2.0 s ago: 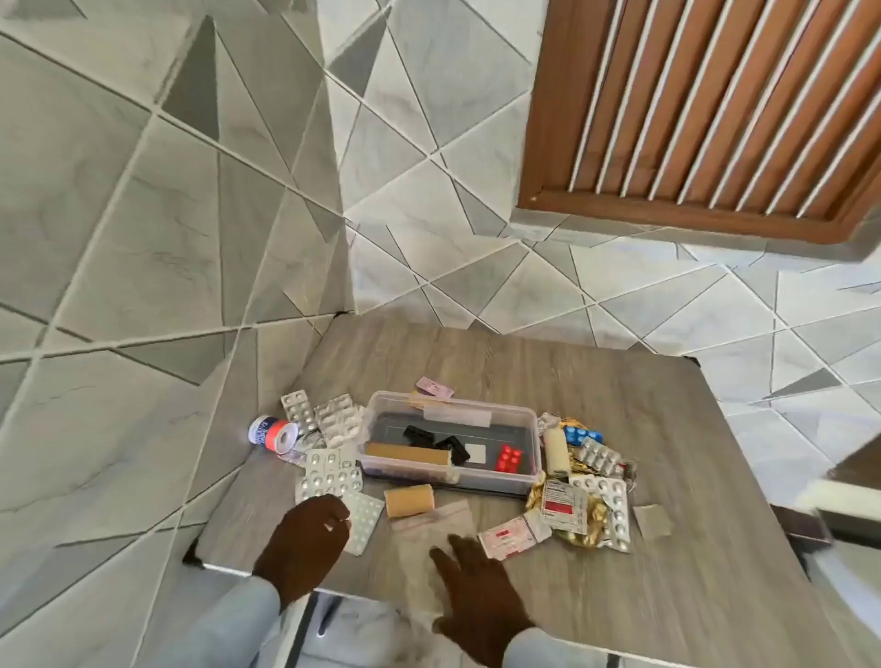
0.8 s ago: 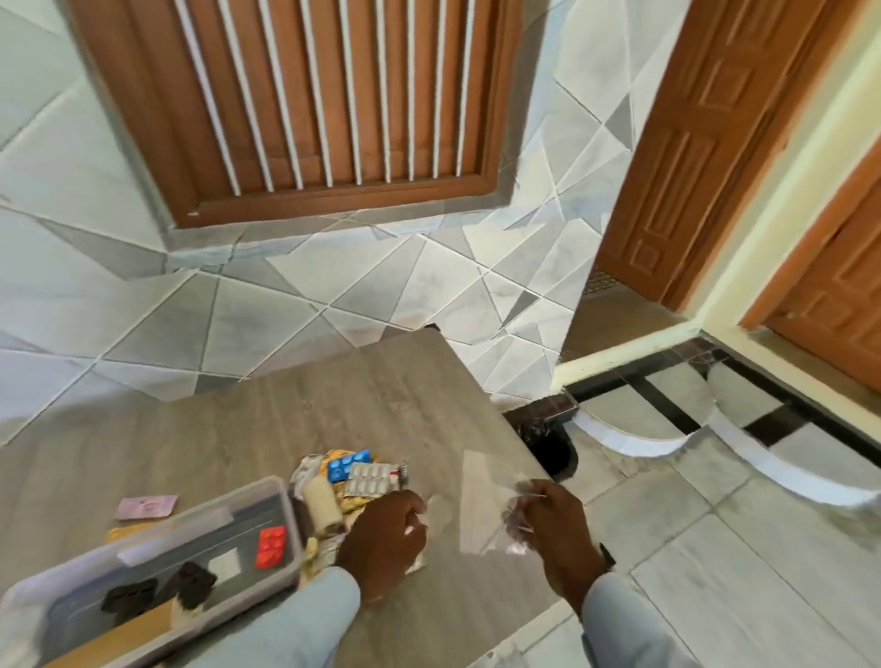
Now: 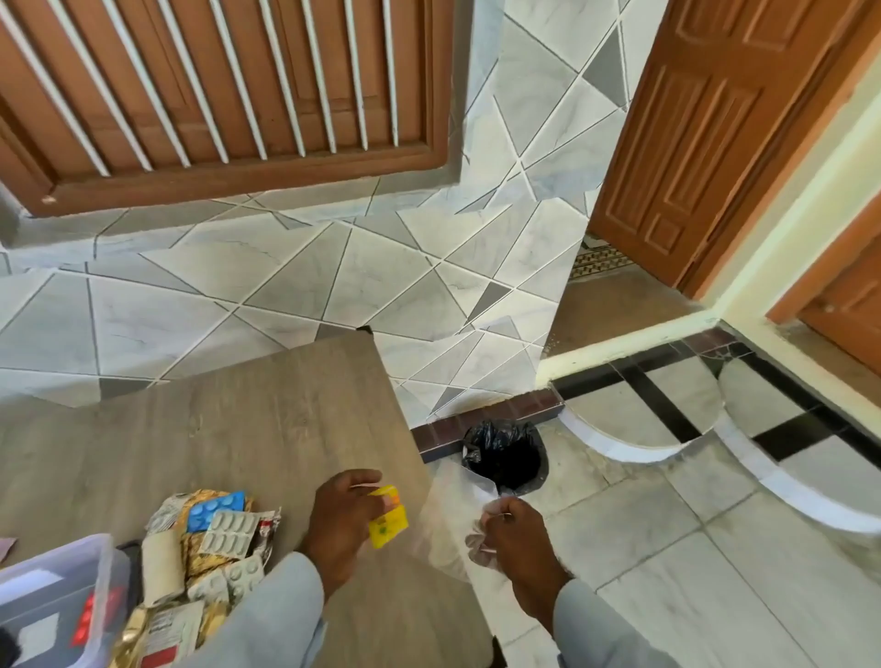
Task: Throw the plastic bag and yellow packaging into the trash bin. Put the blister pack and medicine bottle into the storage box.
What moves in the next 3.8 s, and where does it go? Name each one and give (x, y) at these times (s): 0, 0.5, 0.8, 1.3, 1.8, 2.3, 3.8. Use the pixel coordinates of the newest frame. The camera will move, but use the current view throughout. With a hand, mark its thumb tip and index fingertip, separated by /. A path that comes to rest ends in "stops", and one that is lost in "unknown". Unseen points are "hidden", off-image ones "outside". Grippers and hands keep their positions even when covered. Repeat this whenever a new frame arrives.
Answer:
clear plastic bag: (460, 518) (540, 450) (581, 415) (555, 402) (507, 403) (506, 437) hidden
yellow packaging: (387, 516) (517, 465) (580, 442) (557, 421) (509, 410) (501, 432) hidden
left hand: (395, 503)/(383, 477) (524, 453)/(509, 437) (585, 423)/(561, 400) (550, 421)/(550, 412) (508, 416)/(507, 415) (499, 441)/(490, 443) (338, 613)/(322, 581)
right hand: (487, 524)/(481, 514) (550, 459)/(542, 456) (591, 442)/(585, 434) (565, 417)/(565, 417) (513, 412)/(503, 411) (521, 435)/(514, 427) (404, 467)/(360, 436)

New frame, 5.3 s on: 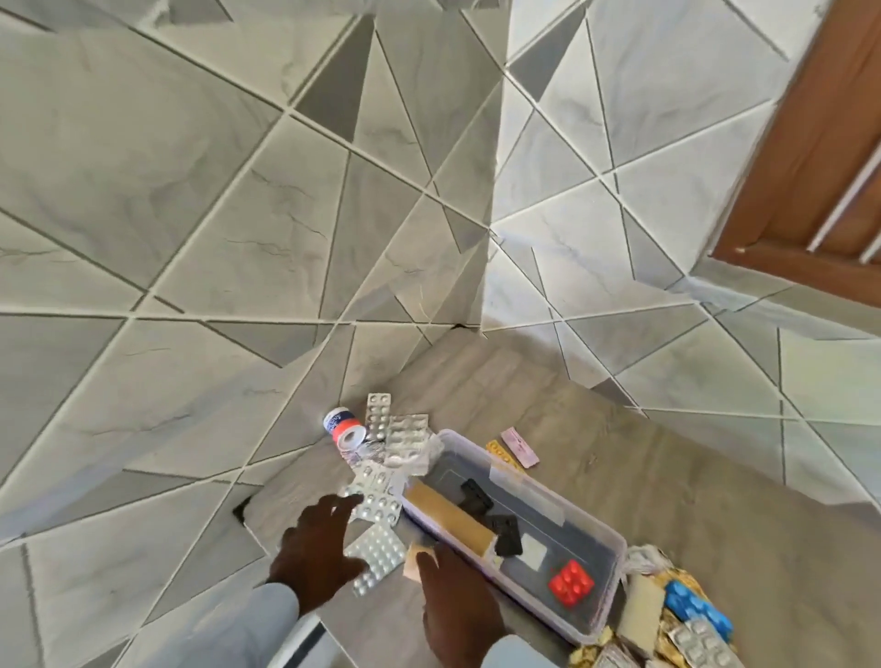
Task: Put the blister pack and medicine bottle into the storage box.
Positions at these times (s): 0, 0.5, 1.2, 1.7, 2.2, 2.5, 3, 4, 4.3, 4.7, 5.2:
white round-pill blister packs: (374, 551) (374, 551) (364, 496) (529, 520) (545, 558) stops
tan bandage roll: (417, 562) (417, 562) (381, 545) (585, 508) (559, 530) (480, 488) (442, 463) hidden hidden hidden (427, 443)
white medicine bottle with blue and red label: (344, 427) (344, 427) (344, 427) (344, 427) (344, 427) (344, 427) (380, 447) (473, 497) (467, 488) (458, 462) (450, 456)
cream bandage roll: (640, 614) (640, 614) (640, 614) (640, 614) (640, 614) (640, 614) (640, 614) (640, 614) (640, 592) (638, 521) (544, 475)
left hand: (371, 561)/(360, 491) (364, 546)/(379, 472) (339, 482)/(358, 469) (523, 508)/(533, 509) (510, 492)/(537, 495) (384, 417)/(393, 411) (351, 434)/(360, 411) (461, 506)/(497, 489) (463, 498)/(492, 476) (456, 474)/(469, 452) (432, 452)/(440, 445)
right hand: (420, 656)/(421, 612) (411, 585)/(419, 544) (373, 543)/(391, 526) (581, 508)/(583, 509) (553, 523)/(578, 512) (473, 483)/(498, 476) (451, 462)/(455, 468) (647, 589)/(646, 574) (622, 583)/(658, 602) (620, 526)/(658, 534) (525, 468)/(559, 474)

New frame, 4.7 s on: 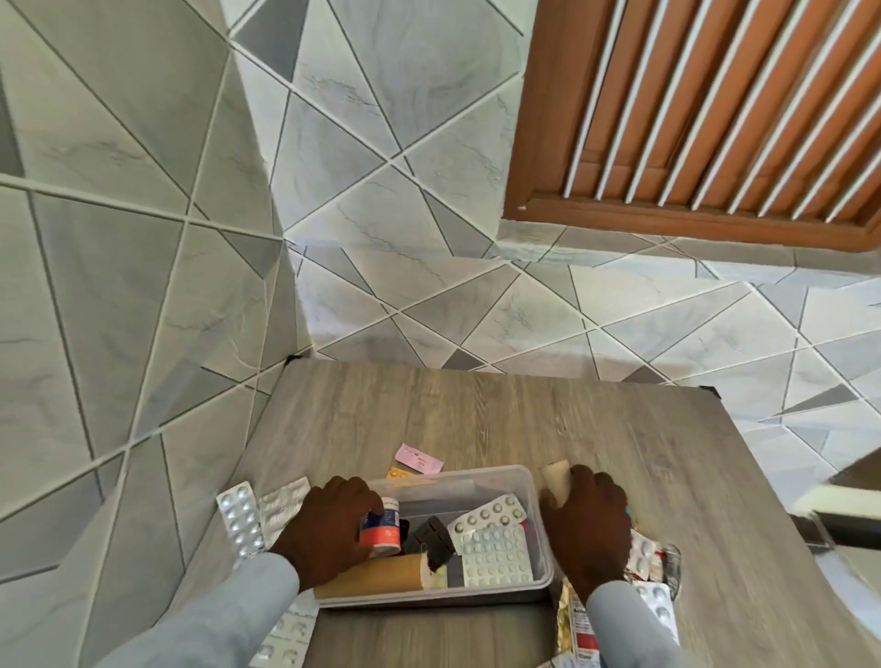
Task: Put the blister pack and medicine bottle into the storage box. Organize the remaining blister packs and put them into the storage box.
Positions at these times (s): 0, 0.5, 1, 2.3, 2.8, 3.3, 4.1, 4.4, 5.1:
cream bandage roll: (556, 481) (468, 486) (414, 528) (425, 521) stops
bunch of silver blister packs: (264, 516) (264, 516) (264, 516) (287, 522) (283, 532) (273, 532) (227, 546) (216, 558) outside
left hand: (383, 538)/(385, 505) (348, 534)/(350, 516) (317, 528)/(325, 496) (291, 539)/(286, 511) (289, 551)/(260, 496) (300, 552)/(255, 498) (247, 562)/(253, 525) (239, 570)/(245, 527) outside/(214, 642)
right hand: (547, 495)/(573, 482) (450, 491)/(479, 476) (412, 533)/(424, 514) (288, 667)/(282, 618) outside/(271, 605) outside/(270, 604) (263, 657)/(271, 619) outside/(314, 600) (283, 661)/(313, 612)

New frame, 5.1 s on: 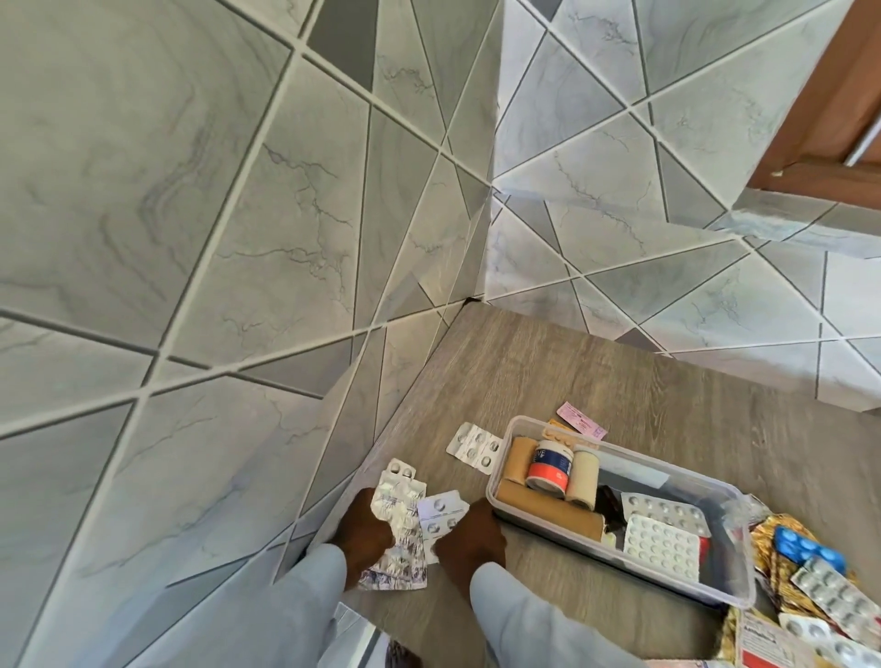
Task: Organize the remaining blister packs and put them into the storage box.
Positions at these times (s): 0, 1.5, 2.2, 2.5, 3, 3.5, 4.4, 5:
bunch of silver blister packs: (396, 521) (603, 480) (727, 527) (722, 519) (715, 532) (715, 532) (715, 532) hidden
white oval-pill blister pack: (442, 519) (651, 453) (698, 559) (685, 552) (691, 553) (691, 553) (691, 553) hidden
gold foil packs with red and white label: (771, 645) (771, 645) (771, 645) (771, 645) (771, 645) (771, 645) outside (802, 562)
left hand: (387, 540)/(395, 502) (616, 461)/(637, 445) (670, 523)/(700, 501) (674, 533)/(666, 492) (710, 531)/(706, 516) outside/(737, 643) outside/(822, 667) (763, 549)/(754, 536)
right hand: (442, 540)/(468, 514) (615, 476)/(636, 455) (738, 562)/(709, 525) (732, 575)/(713, 557) (815, 580)/(795, 558) outside outside (805, 568)/(796, 541)

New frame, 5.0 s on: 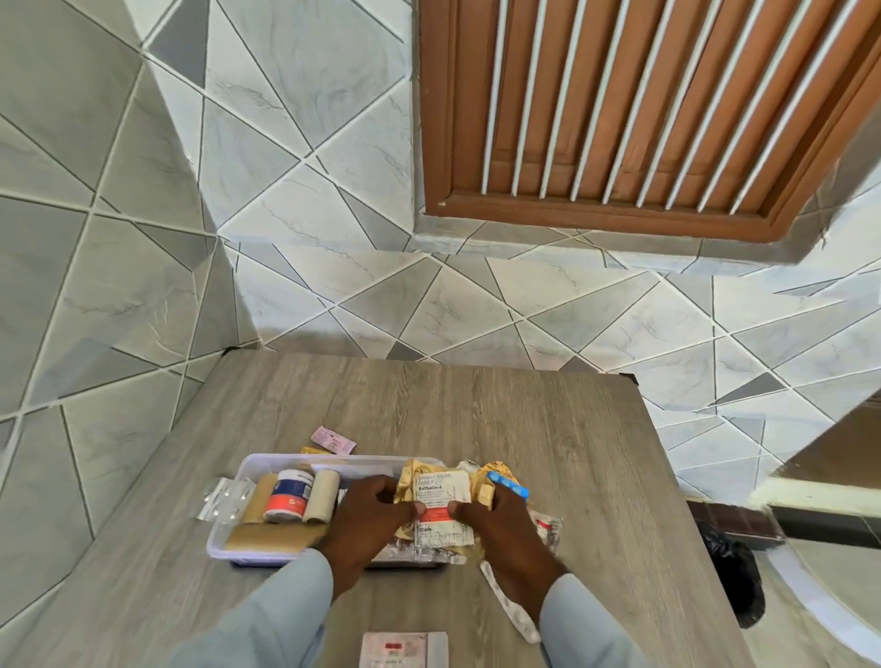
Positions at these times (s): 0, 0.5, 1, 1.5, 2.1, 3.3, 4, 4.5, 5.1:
gold foil packs with red and white label: (440, 507) (385, 510) (377, 524) (412, 529) (383, 517) stops
bunch of gold, blue and silver blister packs: (504, 485) (504, 485) (504, 485) (495, 499) (490, 503) (305, 500) (315, 501) stops
small white blister pack: (226, 500) (226, 500) (226, 500) (226, 500) (226, 500) (226, 500) (244, 505) (209, 464) (256, 505)
left hand: (420, 507)/(416, 498) (357, 497)/(363, 450) (351, 503)/(364, 483) (406, 511)/(413, 492) (488, 489)/(493, 466) (262, 495)/(268, 463) (223, 511)/(237, 470) (185, 457)/(188, 452) (239, 493)/(235, 481)
right hand: (451, 510)/(449, 490) (394, 513)/(424, 458) (403, 523)/(406, 511) (500, 522)/(512, 491) (496, 503)/(507, 469) (300, 498)/(331, 490) (315, 454)/(338, 427) (320, 461)/(334, 442) (323, 457)/(334, 449)

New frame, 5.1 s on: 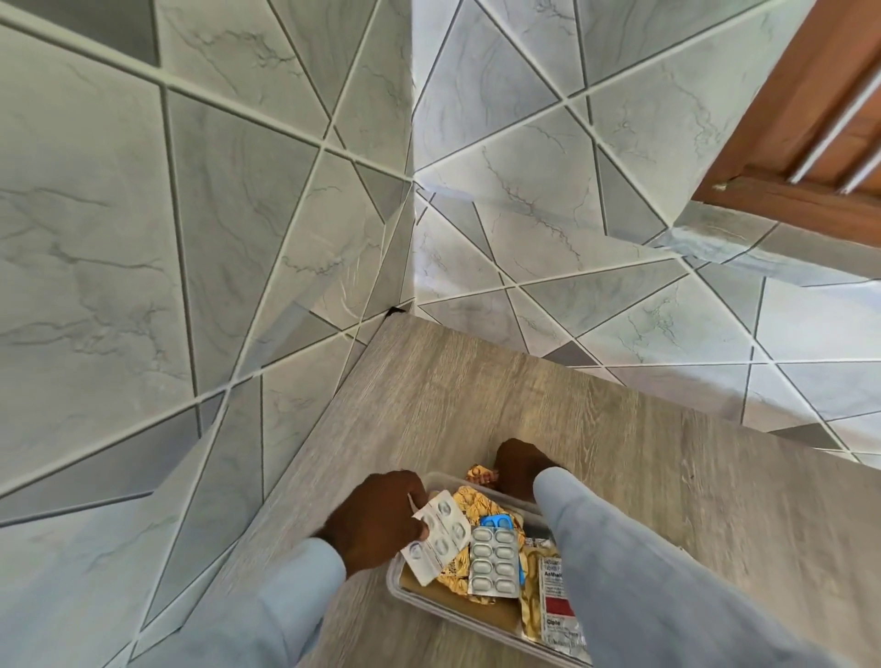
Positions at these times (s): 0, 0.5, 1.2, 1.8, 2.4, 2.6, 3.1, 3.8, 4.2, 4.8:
small white blister pack: (436, 537) (457, 547) (486, 554) (452, 544) stops
small orange blister pack: (480, 475) (470, 472) (579, 552) (560, 580) (560, 580) (560, 580) hidden hidden hidden hidden
pink and white blister pack: hidden hidden hidden outside outside outside (580, 584) (548, 538) (548, 538) hidden
long silver blister pack: hidden hidden hidden outside outside outside (611, 590) (602, 569) (597, 557) hidden
silver blister packs with red stripes: (733, 657) (733, 657) (733, 657) (733, 657) (733, 657) (733, 657) (733, 657) (733, 657) outside (802, 605)
left hand: (427, 527)/(421, 508) (438, 525)/(425, 510) (491, 578)/(494, 526) outside outside outside (587, 634)/(579, 601) (697, 610)/(698, 584) (704, 632)/(743, 597) (782, 564)/(788, 567)
right hand: (495, 480)/(502, 468) (484, 475)/(494, 478) (576, 552)/(575, 549) outside outside outside (660, 650)/(668, 634) outside outside/(768, 651) (823, 602)/(817, 590)

